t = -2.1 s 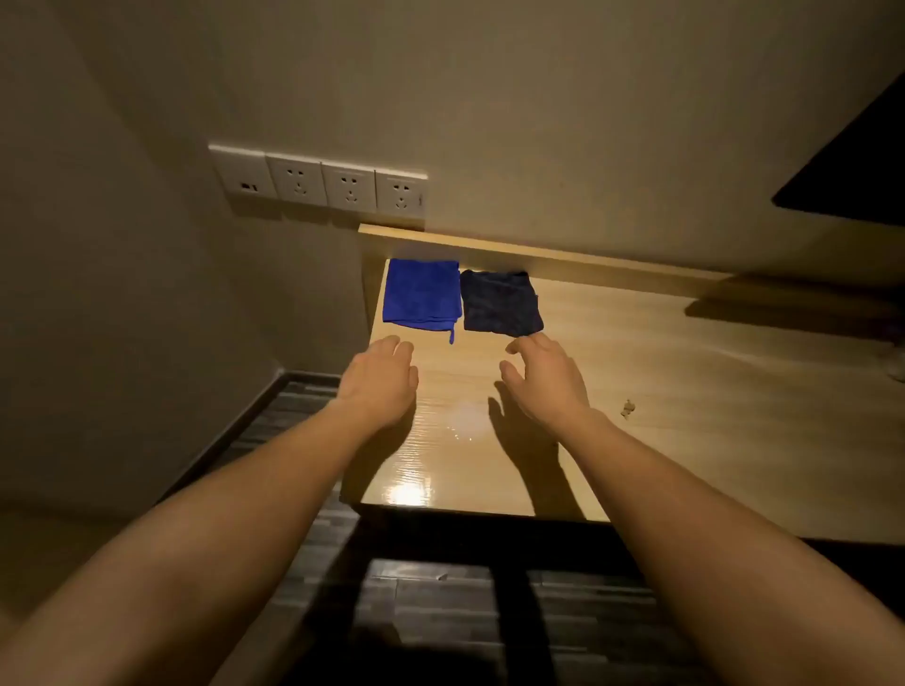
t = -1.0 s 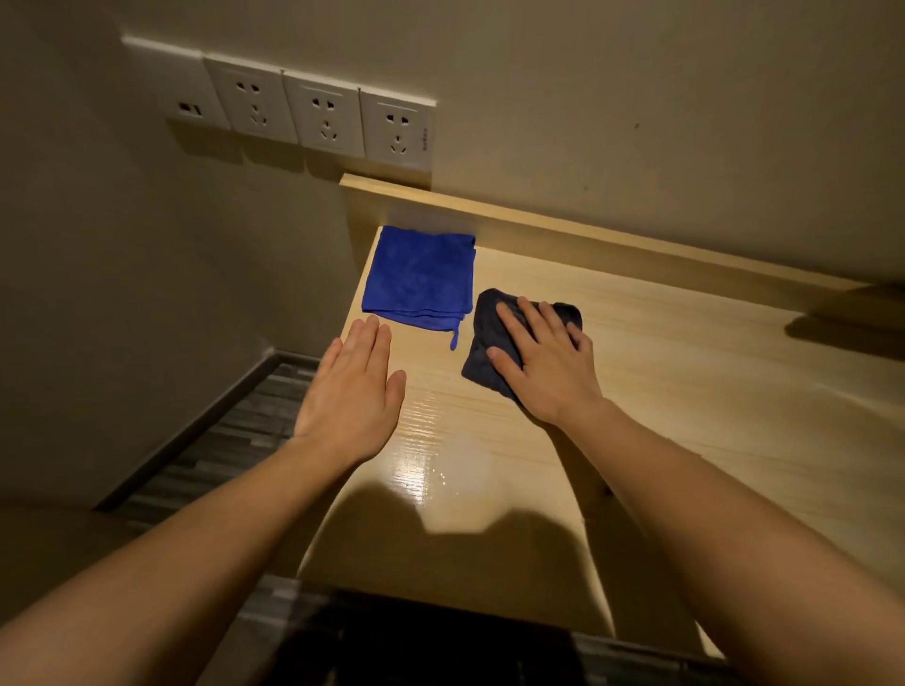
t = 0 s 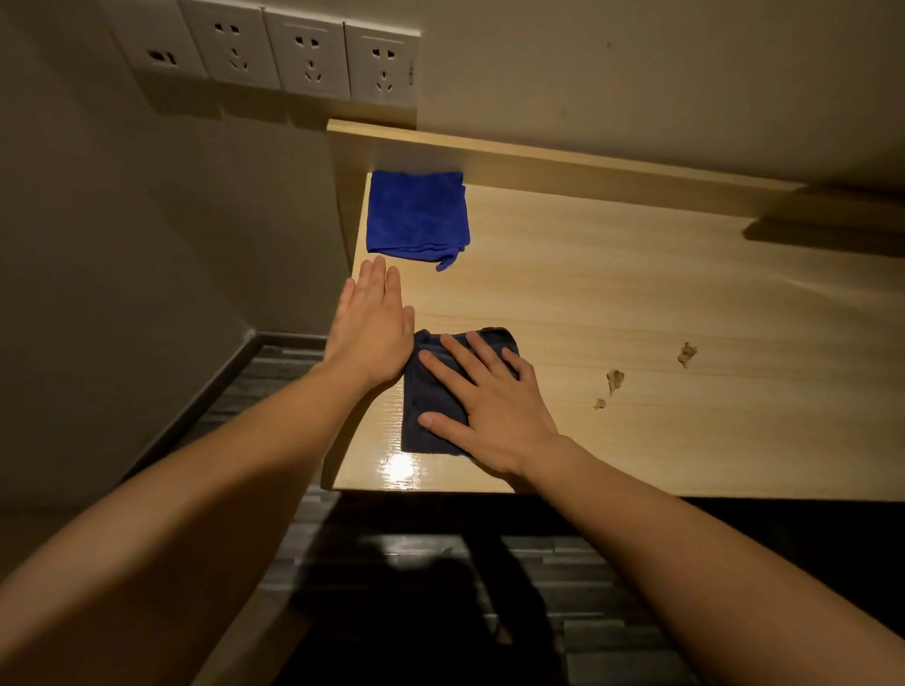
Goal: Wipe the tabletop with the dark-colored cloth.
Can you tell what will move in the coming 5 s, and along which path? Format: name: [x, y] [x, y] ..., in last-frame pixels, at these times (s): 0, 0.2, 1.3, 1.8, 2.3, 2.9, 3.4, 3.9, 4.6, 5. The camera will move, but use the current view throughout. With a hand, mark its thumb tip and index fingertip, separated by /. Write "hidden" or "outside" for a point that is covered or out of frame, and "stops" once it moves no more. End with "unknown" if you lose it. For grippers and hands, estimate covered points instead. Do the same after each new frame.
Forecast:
dark navy cloth: [455, 390] [455, 424] [541, 217] [541, 214] [543, 289] [554, 418] [589, 524] [636, 251] [607, 243] [614, 323]
left hand: [405, 303]/[388, 266] [406, 303]/[389, 265] [475, 326]/[443, 280] [474, 324]/[444, 278] [473, 323]/[443, 279] [473, 326]/[442, 279] [525, 351]/[502, 304] [535, 345]/[506, 299] stops
right hand: [426, 410]/[428, 349] [426, 446]/[424, 382] [542, 205]/[528, 203] [526, 227]/[512, 205] [533, 312]/[516, 284] [533, 454]/[514, 406] [576, 491]/[551, 477] [629, 230]/[614, 231] [599, 259]/[575, 240] [607, 348]/[580, 319]

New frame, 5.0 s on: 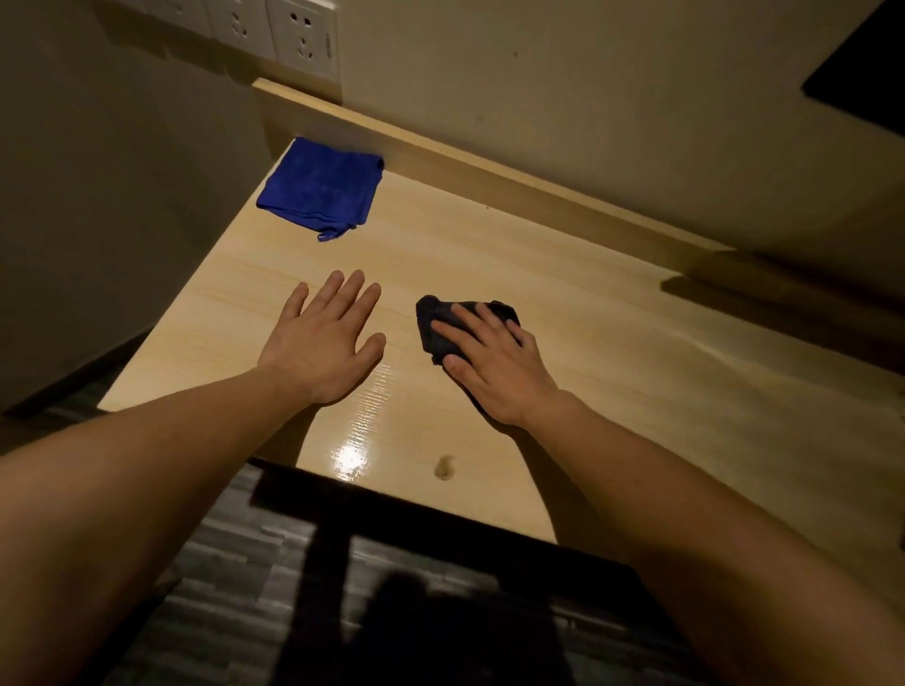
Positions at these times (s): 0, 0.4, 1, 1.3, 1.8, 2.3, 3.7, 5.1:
dark navy cloth: [461, 330] [436, 415] [410, 516] [522, 389] [560, 268] [550, 293] [589, 449] [615, 383]
left hand: [381, 327]/[372, 276] [381, 329]/[373, 281] [410, 340]/[396, 289] [442, 342]/[426, 295] [443, 343]/[426, 295] [442, 340]/[425, 292] [507, 359]/[490, 312] [511, 358]/[490, 309]
right hand: [450, 354]/[439, 321] [423, 444]/[410, 401] [419, 515]/[402, 494] [529, 367]/[512, 348] [556, 251]/[548, 241] [543, 311]/[525, 286] [607, 417]/[583, 408] [608, 408]/[593, 369]

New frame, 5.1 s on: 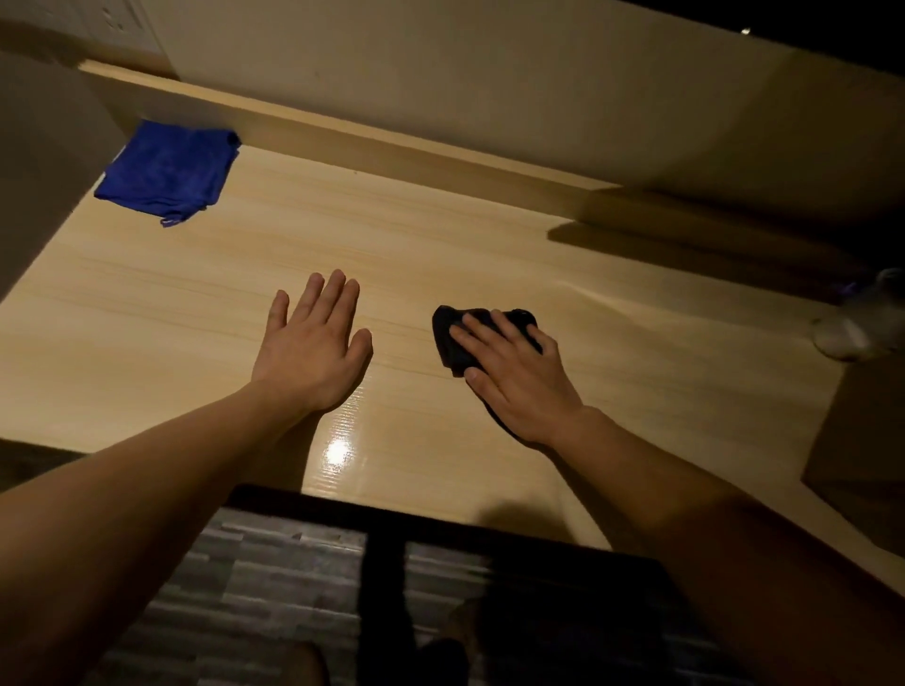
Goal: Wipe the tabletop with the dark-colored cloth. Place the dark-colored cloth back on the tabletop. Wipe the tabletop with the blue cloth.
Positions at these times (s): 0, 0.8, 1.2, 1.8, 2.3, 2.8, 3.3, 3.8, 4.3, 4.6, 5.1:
dark navy cloth: [479, 339] [434, 529] [563, 318] [567, 239] [565, 335] [546, 462] [454, 460] [356, 304] [284, 174] [292, 191] [292, 191]
left hand: [363, 324]/[347, 276] [449, 326]/[431, 278] [472, 342]/[450, 288] [470, 339]/[449, 286] [470, 339]/[450, 287] [471, 342]/[450, 289] [448, 427]/[475, 451] [321, 261]/[357, 276] [224, 102]/[239, 123] [190, 148]/[191, 135] [210, 182]/[215, 136]
right hand: [471, 366]/[459, 327] [448, 539]/[424, 513] [571, 303]/[554, 285] [548, 258]/[542, 230] [547, 366]/[539, 327] [539, 501]/[522, 455] [454, 499]/[459, 443] [382, 243]/[378, 273] [310, 124]/[314, 132] [295, 250]/[331, 226] [292, 269]/[333, 236]

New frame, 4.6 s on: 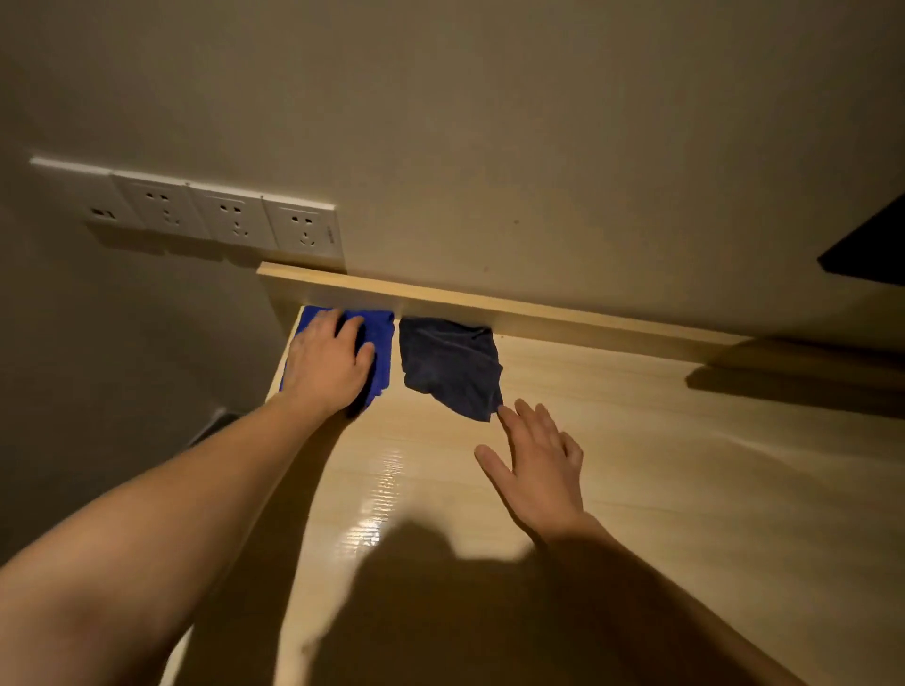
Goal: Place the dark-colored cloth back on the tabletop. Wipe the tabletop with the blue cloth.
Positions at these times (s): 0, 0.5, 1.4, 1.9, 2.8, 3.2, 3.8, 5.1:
bright blue cloth: [341, 356] [344, 362] [293, 548] [311, 643] [427, 447] [418, 530] [418, 629] [507, 556]
left hand: [367, 342]/[356, 322] [386, 371]/[374, 319] [330, 558]/[328, 488] [323, 670]/[323, 595] [467, 472]/[455, 412] [461, 561]/[452, 486] [443, 674]/[434, 594] [548, 583]/[537, 512]
right hand: [485, 440]/[502, 405] [477, 455]/[501, 411] [493, 542]/[509, 480] [522, 571]/[535, 509] [523, 565]/[536, 504] [524, 568]/[536, 505] [549, 563]/[555, 509] [615, 560]/[631, 497]

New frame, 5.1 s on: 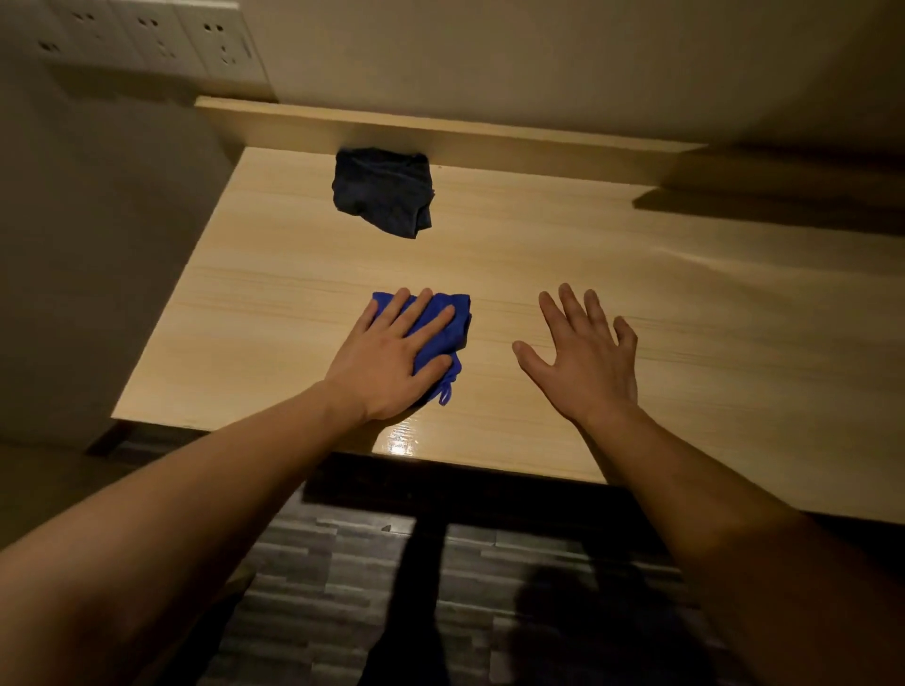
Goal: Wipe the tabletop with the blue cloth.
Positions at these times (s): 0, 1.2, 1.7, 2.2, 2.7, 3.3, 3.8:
bright blue cloth: [420, 341] [506, 207] [500, 218] [500, 215] [502, 317] [497, 434] [569, 288]
left hand: [448, 352]/[448, 302] [521, 224]/[496, 173] [402, 285]/[388, 245] [400, 281]/[386, 239] [401, 282]/[386, 241] [483, 283]/[473, 238] [508, 292]/[484, 248]
right hand: [521, 340]/[549, 293] [525, 339]/[548, 291] [458, 221]/[466, 187] [450, 226]/[474, 178] [455, 330]/[470, 275] [472, 451]/[464, 407] [568, 253]/[554, 246]

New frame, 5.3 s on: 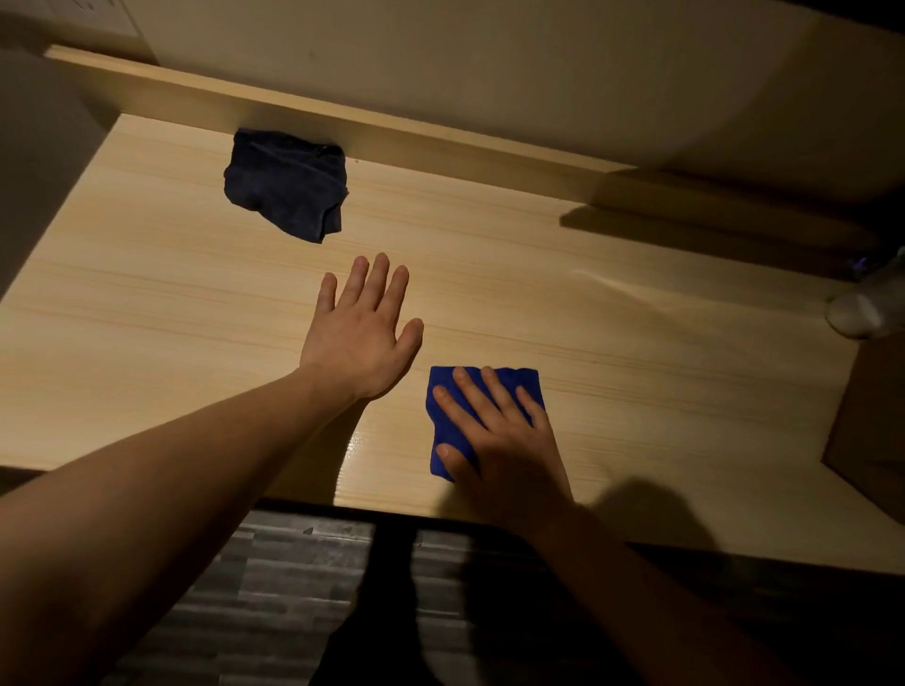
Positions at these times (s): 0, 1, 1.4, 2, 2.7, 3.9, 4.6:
bright blue cloth: [485, 420] [571, 237] [567, 227] [571, 323] [565, 497] [626, 285] [624, 435]
left hand: [418, 312]/[398, 262] [421, 312]/[401, 261] [423, 312]/[401, 261] [424, 313]/[402, 261] [478, 348]/[443, 295] stops
right hand: [445, 440]/[445, 385] [557, 207]/[551, 204] [529, 238]/[525, 208] [535, 339]/[526, 296] [546, 519]/[521, 471] [588, 305]/[582, 262] [589, 460]/[584, 404]

